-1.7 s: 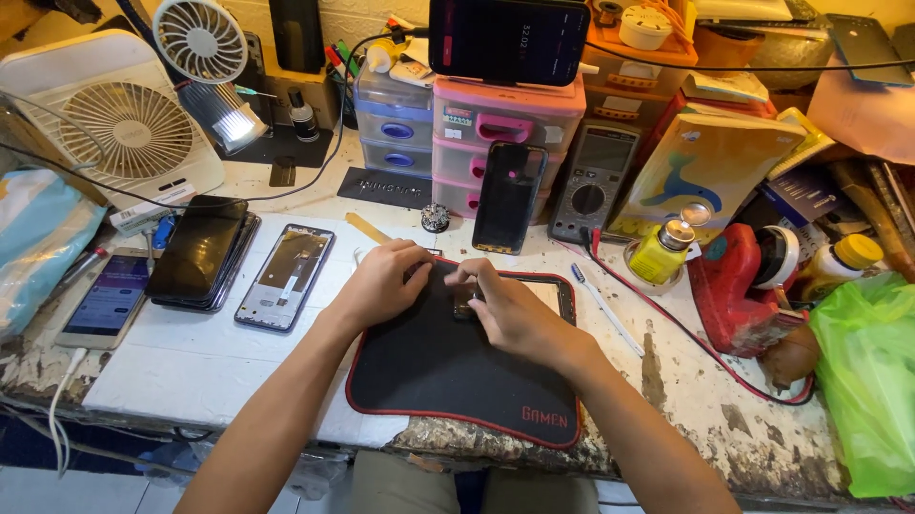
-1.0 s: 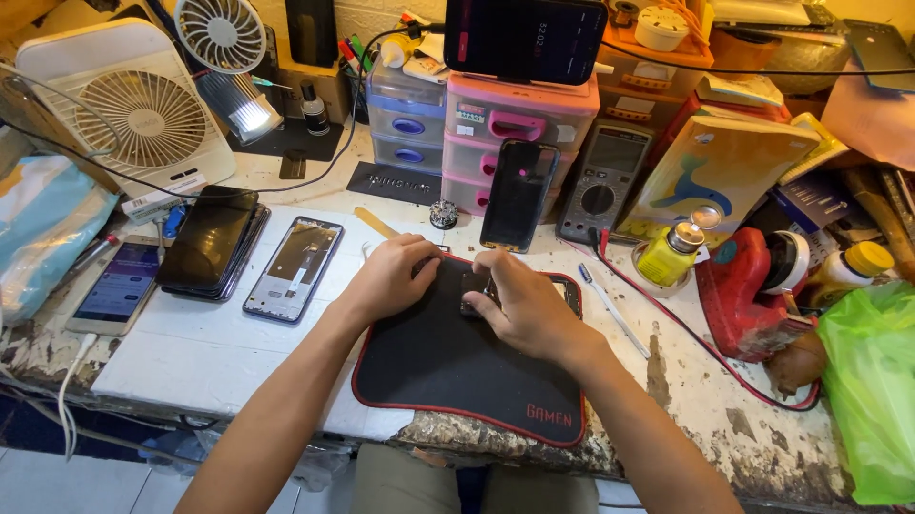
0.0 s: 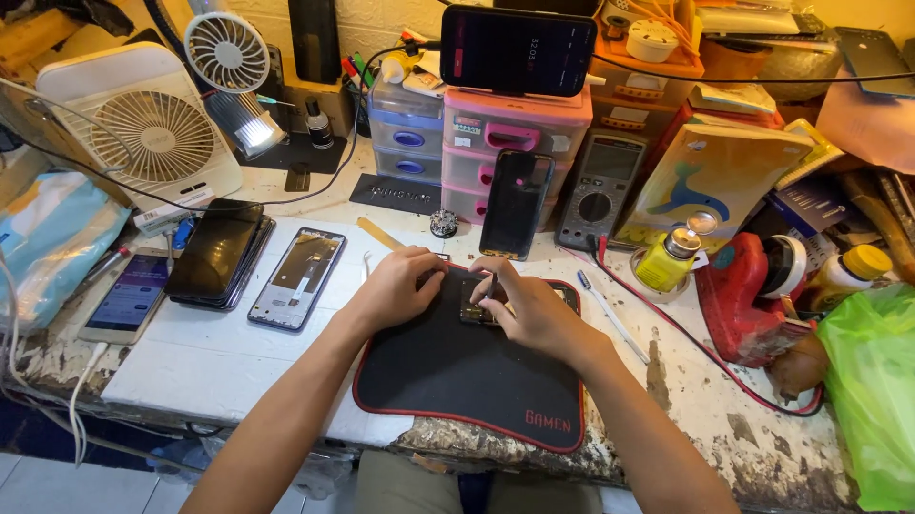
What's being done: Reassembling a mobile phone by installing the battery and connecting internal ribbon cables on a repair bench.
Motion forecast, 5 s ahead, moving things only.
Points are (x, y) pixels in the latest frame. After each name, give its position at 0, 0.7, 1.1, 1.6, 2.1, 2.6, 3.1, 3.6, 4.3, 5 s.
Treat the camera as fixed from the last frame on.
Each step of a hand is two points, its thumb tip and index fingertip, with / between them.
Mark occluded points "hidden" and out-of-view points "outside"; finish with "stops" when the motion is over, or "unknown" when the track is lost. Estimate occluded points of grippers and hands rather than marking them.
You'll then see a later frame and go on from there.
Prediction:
opened black phone with white battery: (515, 304) (519, 310) (497, 322) (491, 324) (506, 328) (494, 329) stops
thin silver screwdriver: (486, 288) (544, 287) (521, 275) (515, 278) (518, 271) (467, 245) (465, 259) (456, 268) (502, 236) (514, 229)
left hand: (441, 277)/(445, 272) (472, 295)/(483, 292) (500, 377)/(512, 386) (514, 393)/(517, 398) (499, 365)/(509, 361) (368, 231)/(375, 234) (386, 245)/(390, 246) (414, 271)/(422, 265) (453, 241)/(457, 243) (461, 250)/(464, 243)
right hand: (485, 307)/(472, 267) (532, 297)/(533, 269) (511, 280)/(517, 259) (505, 287)/(514, 262) (513, 277)/(517, 258) (455, 251)/(467, 231) (455, 265)/(468, 247) (447, 273)/(462, 255) (491, 239)/(527, 226) (495, 233)/(533, 210)

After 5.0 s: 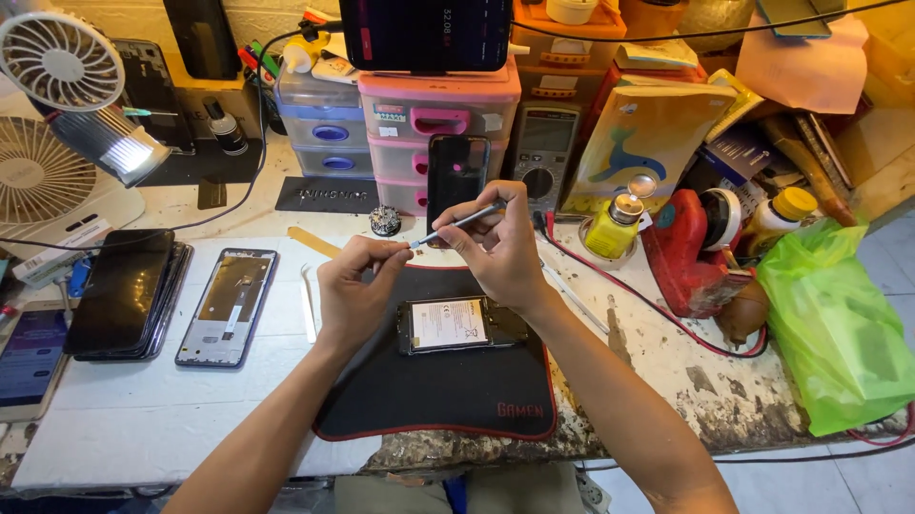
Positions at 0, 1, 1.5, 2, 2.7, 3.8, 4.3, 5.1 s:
thin silver screwdriver: (457, 224) (401, 297) (403, 291) (399, 300) (393, 291) (401, 288) (386, 269) (413, 257)
left hand: (405, 252)/(407, 246) (328, 225)/(339, 219) (344, 234)/(352, 227) (347, 234)/(355, 228) (344, 232)/(354, 226) (355, 277)/(364, 272) (352, 278)/(356, 277) (383, 284)/(379, 268)
right hand: (438, 231)/(474, 200) (398, 316)/(383, 278) (400, 307)/(387, 274) (374, 307)/(382, 283) (390, 307)/(382, 282) (396, 303)/(392, 276) (378, 282)/(383, 262) (400, 265)/(420, 245)

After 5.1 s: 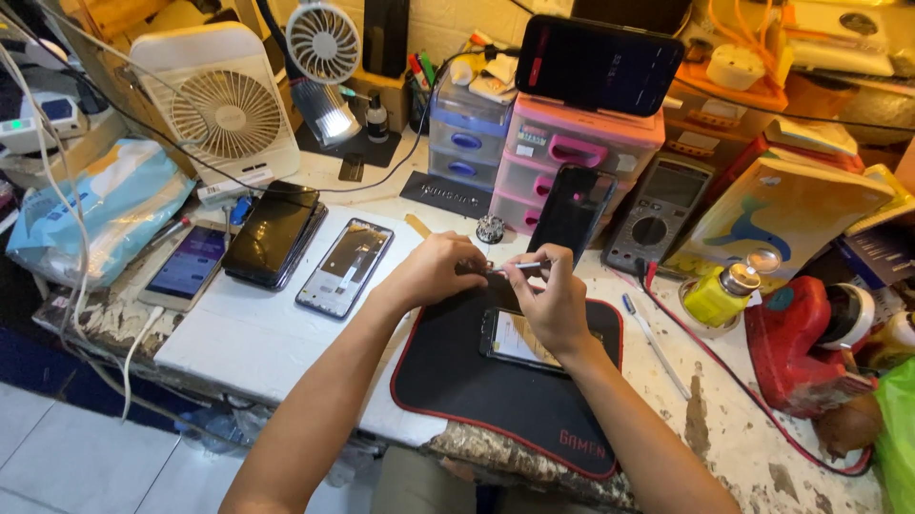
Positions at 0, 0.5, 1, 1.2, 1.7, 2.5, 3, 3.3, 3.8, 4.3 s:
thin silver screwdriver: (520, 267) (534, 265) (559, 257) (559, 256) (555, 255) (639, 346) (632, 358) (613, 360) (617, 356) (615, 351)
left hand: (483, 284)/(483, 269) (491, 276)/(494, 269) (495, 264)/(500, 263) (496, 262)/(502, 261) (500, 261)/(504, 262) (538, 369)/(559, 325) (540, 368)/(552, 327) stops
right hand: (506, 270)/(531, 257) (522, 265)/(552, 255) (542, 250)/(579, 240) (545, 250)/(582, 241) (546, 246)/(581, 238) (625, 344)/(646, 332) (615, 359)/(635, 343) (590, 360)/(609, 351) (590, 356)/(613, 342) (593, 364)/(606, 336)

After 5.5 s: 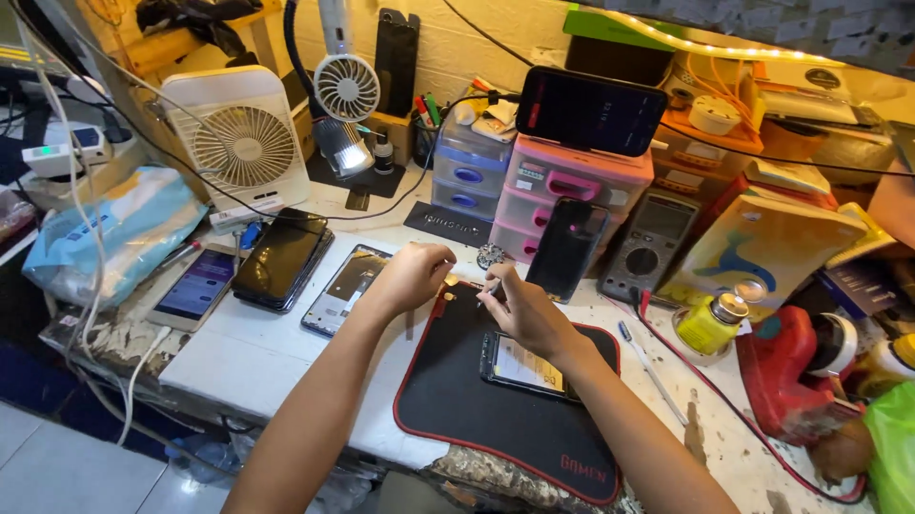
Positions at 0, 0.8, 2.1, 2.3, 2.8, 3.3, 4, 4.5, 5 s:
thin silver screwdriver: (489, 288) (485, 292) (519, 279) (518, 279) (519, 283) (531, 293) (496, 337) (496, 351) (495, 342)
left hand: (447, 265)/(453, 264) (457, 283)/(461, 278) (486, 294)/(489, 288) (486, 294)/(487, 289) (485, 297)/(484, 294) (495, 296)/(494, 286) (469, 269)/(469, 270) (468, 268)/(470, 268) (454, 304)/(457, 301)
right hand: (482, 300)/(487, 280) (473, 302)/(478, 282) (503, 283)/(526, 267) (503, 283)/(524, 266) (502, 286)/(523, 269) (516, 294)/(537, 273) (492, 348)/(489, 318) (469, 359)/(490, 338) (485, 362)/(487, 327)

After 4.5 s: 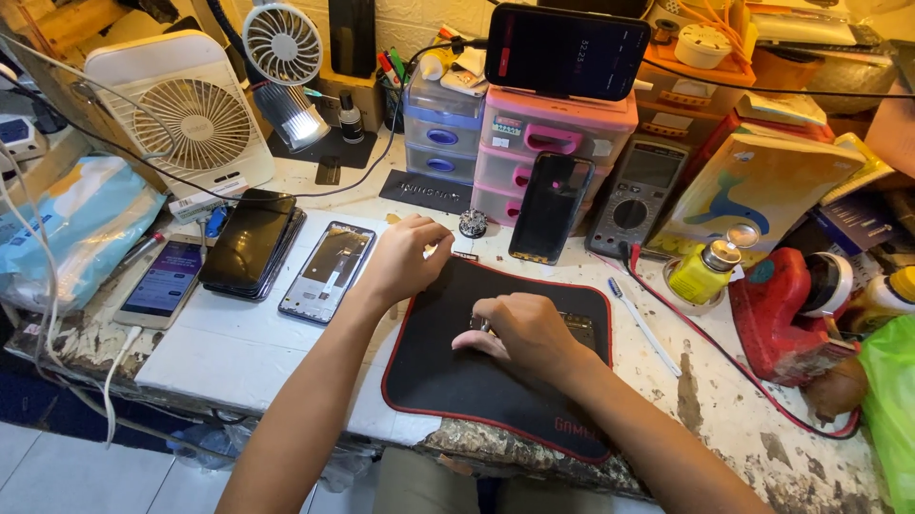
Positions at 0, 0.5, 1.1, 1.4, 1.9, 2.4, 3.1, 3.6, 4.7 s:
thin silver screwdriver: (483, 326) (482, 316) (477, 318) (482, 310) (515, 271) (524, 268) (487, 317) (477, 323) hidden
left hand: (449, 240)/(451, 240) (439, 279)/(442, 275) (446, 290)/(442, 285) (460, 282)/(457, 283) (481, 286)/(477, 289) (485, 287)/(479, 288) (455, 256)/(462, 253) stops
right hand: (456, 336)/(476, 313) (474, 337)/(472, 301) (479, 334)/(469, 305) (481, 327)/(471, 294) (506, 284)/(519, 256) (508, 276)/(530, 248) (479, 329)/(474, 299) (449, 347)/(460, 306) (442, 349)/(463, 314)

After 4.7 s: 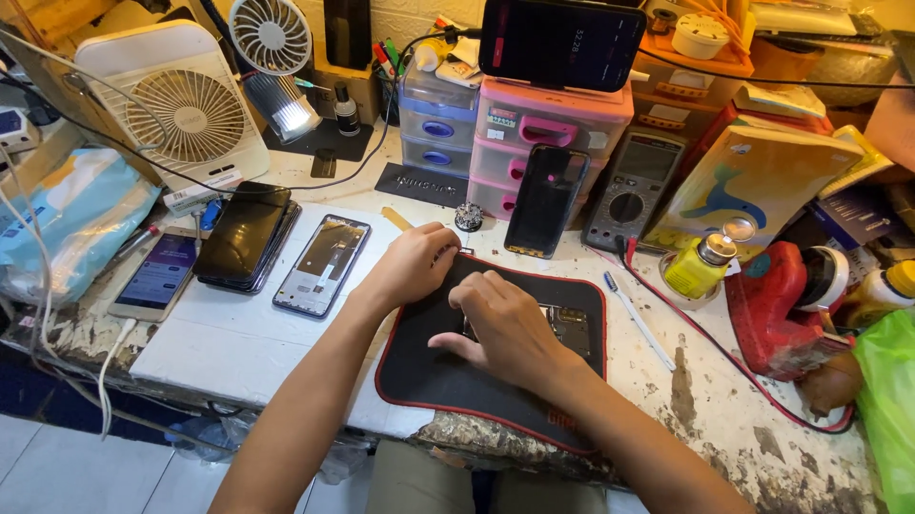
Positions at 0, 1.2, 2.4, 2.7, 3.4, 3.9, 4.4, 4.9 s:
opened black phone with white battery: (546, 327) (546, 327) (618, 322) (597, 329) (457, 213) (413, 207) (493, 257) (532, 262)
thin silver screwdriver: hidden hidden (675, 249) (661, 286) (622, 306) stops
left hand: (451, 251)/(457, 248) (457, 256)/(462, 253) (527, 350)/(547, 308) (516, 367)/(523, 304) (450, 213)/(449, 203) (385, 181)/(426, 178) (472, 230)/(484, 198) (428, 264)/(439, 260)
right hand: (434, 340)/(455, 305) (455, 327)/(449, 297) (601, 285)/(603, 235) (591, 311)/(599, 260) (572, 262)/(580, 250) (553, 243)/(562, 245) (507, 257)/(509, 227) (515, 262)/(518, 230)

